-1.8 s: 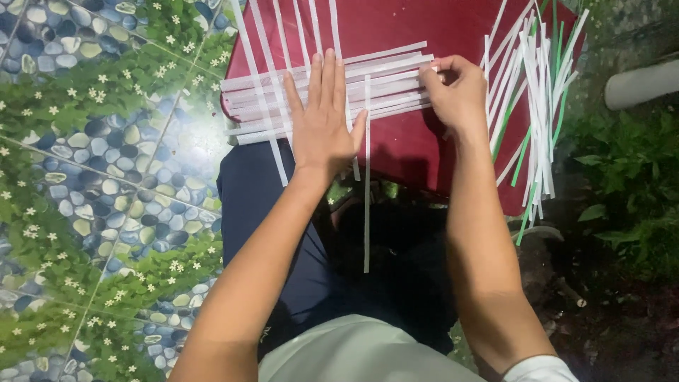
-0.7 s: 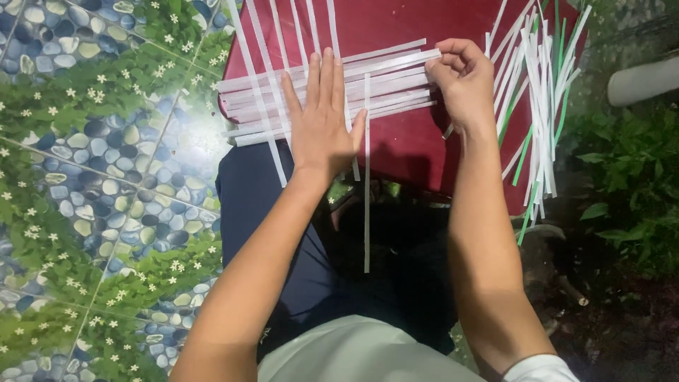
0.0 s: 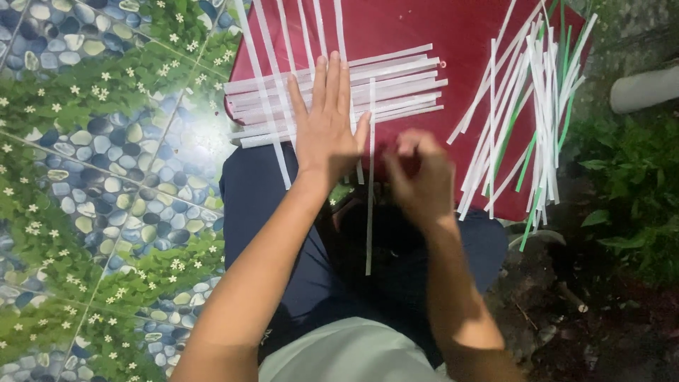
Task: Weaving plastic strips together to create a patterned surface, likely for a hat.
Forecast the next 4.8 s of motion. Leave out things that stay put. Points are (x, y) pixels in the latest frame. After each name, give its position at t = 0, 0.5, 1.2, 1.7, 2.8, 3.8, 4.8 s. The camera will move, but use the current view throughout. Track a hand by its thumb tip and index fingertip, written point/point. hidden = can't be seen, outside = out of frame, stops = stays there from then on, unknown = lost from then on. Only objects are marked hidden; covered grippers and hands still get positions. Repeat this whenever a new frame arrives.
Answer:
white plastic strip: (371, 176) (380, 168) (380, 162) (381, 158) (382, 153) (382, 156) (387, 165)
left hand: (372, 111)/(345, 59) (375, 111)/(345, 60) (375, 111)/(345, 59) (376, 112)/(346, 60) (299, 94)/(310, 38) (331, 92)/(321, 46) (332, 90)/(322, 45)
right hand: (389, 152)/(395, 149) (384, 202)/(386, 180) (384, 196)/(386, 174) (385, 194)/(386, 170) (389, 189)/(387, 165) (387, 192)/(386, 167) (393, 202)/(391, 176)

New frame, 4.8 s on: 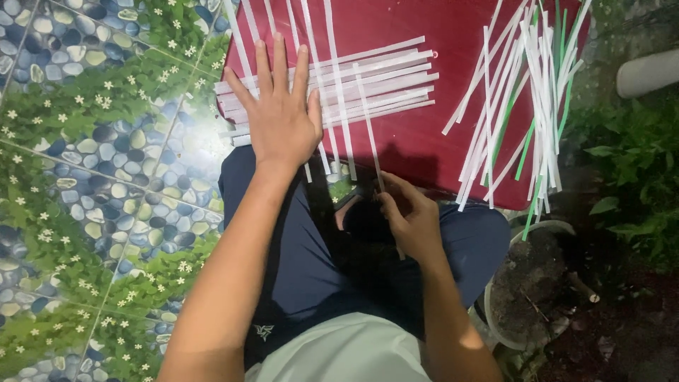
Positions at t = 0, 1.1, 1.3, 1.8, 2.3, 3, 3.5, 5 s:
white plastic strip: (377, 161) (380, 169) (380, 170) (380, 169) (380, 170) (390, 177) (389, 180) (400, 187)
right hand: (384, 197)/(380, 171) (387, 202)/(384, 179) (388, 202)/(384, 179) (387, 203)/(383, 179) (388, 202)/(383, 179) (398, 212)/(398, 189) (395, 214)/(395, 193) (410, 217)/(408, 200)

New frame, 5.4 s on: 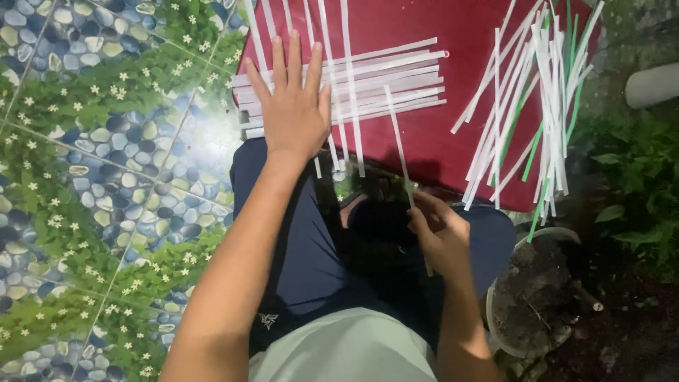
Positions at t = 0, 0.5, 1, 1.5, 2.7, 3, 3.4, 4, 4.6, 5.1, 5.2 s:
left hand: (329, 86)/(319, 41) (330, 86)/(319, 40) (340, 87)/(319, 34) (411, 151)/(399, 105) (399, 155)/(394, 107) stops
right hand: (413, 210)/(413, 194) (405, 204)/(405, 186) (406, 206)/(407, 188) (404, 200)/(407, 179) (413, 123)/(419, 107) (438, 92)/(455, 77) (433, 83)/(445, 62) (417, 78)/(422, 68) (407, 75)/(413, 66) stops

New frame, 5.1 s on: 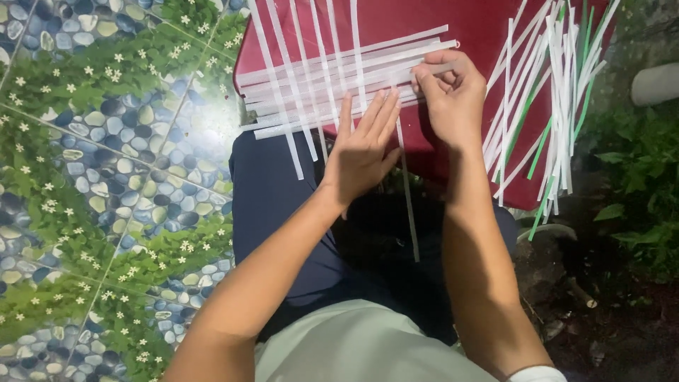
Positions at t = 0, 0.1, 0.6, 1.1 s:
right hand: (419, 70)/(424, 61) (421, 69)/(426, 60) (428, 68)/(434, 60) (433, 68)/(440, 61)

